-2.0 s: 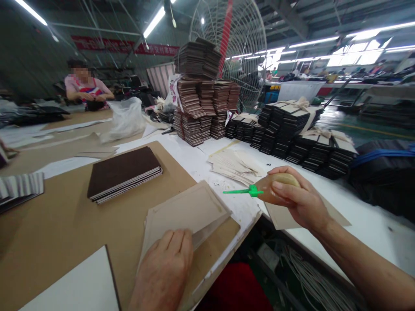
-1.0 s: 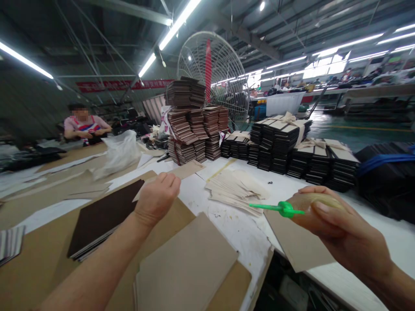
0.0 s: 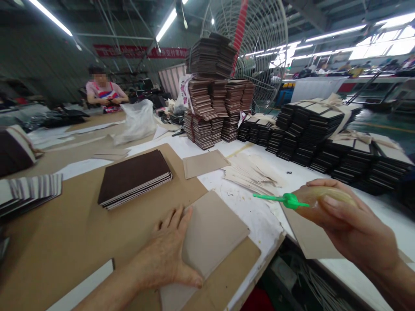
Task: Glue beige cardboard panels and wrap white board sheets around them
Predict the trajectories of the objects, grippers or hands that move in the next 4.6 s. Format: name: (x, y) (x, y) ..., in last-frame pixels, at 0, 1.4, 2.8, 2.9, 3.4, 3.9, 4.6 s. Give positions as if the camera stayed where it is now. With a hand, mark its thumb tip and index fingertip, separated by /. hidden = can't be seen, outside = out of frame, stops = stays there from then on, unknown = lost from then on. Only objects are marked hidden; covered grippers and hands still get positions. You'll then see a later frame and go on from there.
glue bottle with green nozzle: (319, 204) (299, 215) (215, 239) (204, 252) (184, 300) (178, 294) (176, 232)
beige cardboard panel: (201, 239) (208, 264) (205, 262) stops
stack of beige cardboard panels: (201, 242) (208, 266) (205, 266) stops
left hand: (194, 282)/(189, 209) outside/(200, 220) outside/(215, 291) outside/(214, 293) outside/(215, 308) outside/(214, 306) outside/(213, 302)
right hand: (321, 196)/(313, 184) (297, 210)/(293, 197) (204, 244)/(211, 216) (193, 266)/(200, 232) outside/(175, 279) (173, 308)/(168, 277) (169, 240)/(170, 222)

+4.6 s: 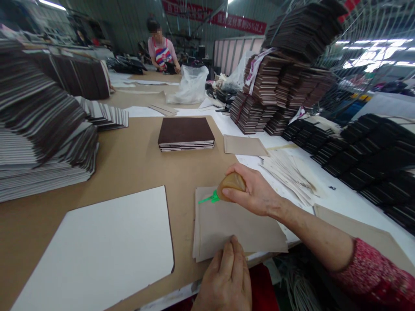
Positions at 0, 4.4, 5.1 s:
glue bottle with green nozzle: (231, 187) (308, 194) (354, 244)
right hand: (225, 190)/(226, 178) (304, 197)/(304, 187) (347, 247)/(344, 230)

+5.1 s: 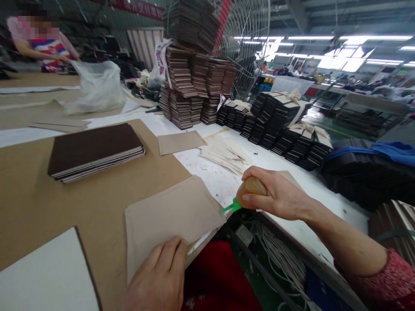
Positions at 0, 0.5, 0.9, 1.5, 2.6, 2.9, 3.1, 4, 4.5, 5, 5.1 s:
glue bottle with green nozzle: (250, 192) (260, 186) (263, 182) (259, 194) (245, 207) (243, 207) (248, 208) (258, 197) (270, 183) stops
beige cardboard panel: (174, 222) (174, 222) (174, 222) (174, 222) (174, 222) (174, 222) (180, 216) (162, 209) (72, 150) (86, 165) (88, 164)
left hand: (169, 264)/(186, 243) (190, 237)/(188, 232) (206, 222)/(196, 219) (206, 222)/(197, 221) (183, 245)/(188, 226) (183, 238)/(190, 223) (186, 236)/(192, 224) (170, 227)/(181, 212) (91, 165)/(97, 150) (112, 178)/(105, 174) (108, 179)/(103, 177)
right hand: (246, 197)/(245, 185) (256, 185)/(256, 175) (259, 180)/(259, 171) (252, 198)/(254, 187) (243, 194)/(234, 202) (241, 194)/(234, 202) (242, 193)/(234, 200) (252, 182)/(242, 184) (266, 170)/(255, 169) (265, 172)/(250, 171) (265, 173)/(252, 171)

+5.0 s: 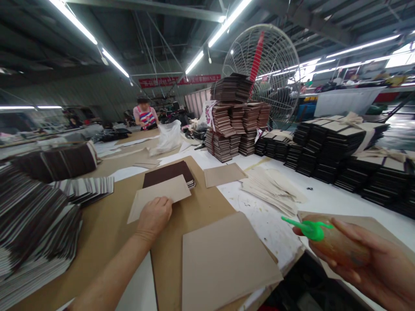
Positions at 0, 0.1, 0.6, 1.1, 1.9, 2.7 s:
glue bottle with green nozzle: (338, 244) (336, 241) (302, 231) (228, 267) (209, 281) (204, 234)
left hand: (173, 208)/(169, 204) (171, 209)/(168, 207) outside outside outside outside
right hand: (326, 223)/(304, 217) (326, 224)/(307, 218) (296, 222)/(290, 218) (218, 278)/(220, 249) (202, 292)/(203, 265) (199, 239)/(202, 225)

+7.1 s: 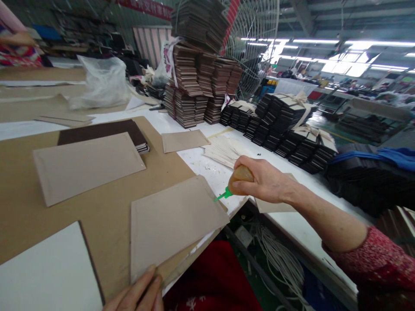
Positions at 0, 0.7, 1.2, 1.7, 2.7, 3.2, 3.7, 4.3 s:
glue bottle with green nozzle: (240, 180) (259, 200) (267, 199) (270, 194) (272, 192) (283, 187) (285, 187) (279, 188)
beige cardboard panel: (176, 222) (176, 222) (176, 222) (180, 214) (183, 216) (183, 205) (181, 207) (179, 209)
stack of beige cardboard panels: (176, 224) (176, 224) (176, 224) (180, 216) (183, 218) (183, 222) stops
right hand: (236, 185)/(237, 174) (252, 205)/(253, 191) (260, 199)/(258, 186) (264, 191)/(262, 179) (266, 189)/(264, 178) (277, 182)/(275, 169) (279, 182)/(276, 171) (276, 185)/(273, 175)

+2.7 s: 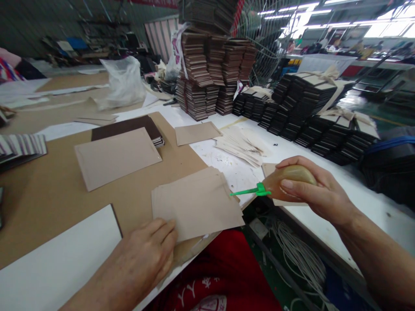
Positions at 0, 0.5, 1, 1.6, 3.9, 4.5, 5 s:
glue bottle with green nozzle: (288, 183) (302, 178) (304, 178) (297, 180) (242, 164) (235, 166) (239, 166)
beige cardboard panel: (196, 205) (195, 194) (193, 196) (192, 198) (193, 191) stops
left hand: (169, 242)/(178, 237) (160, 232)/(165, 238) (172, 225)/(171, 235) (214, 211)/(207, 212) (102, 282)/(114, 255) (152, 230)/(163, 228) (170, 226)/(172, 218)
right hand: (281, 181)/(279, 169) (295, 173)/(292, 159) (297, 173)/(294, 160) (293, 176)/(290, 165) (235, 161)/(235, 150) (226, 165)/(228, 153) (231, 166)/(234, 153)

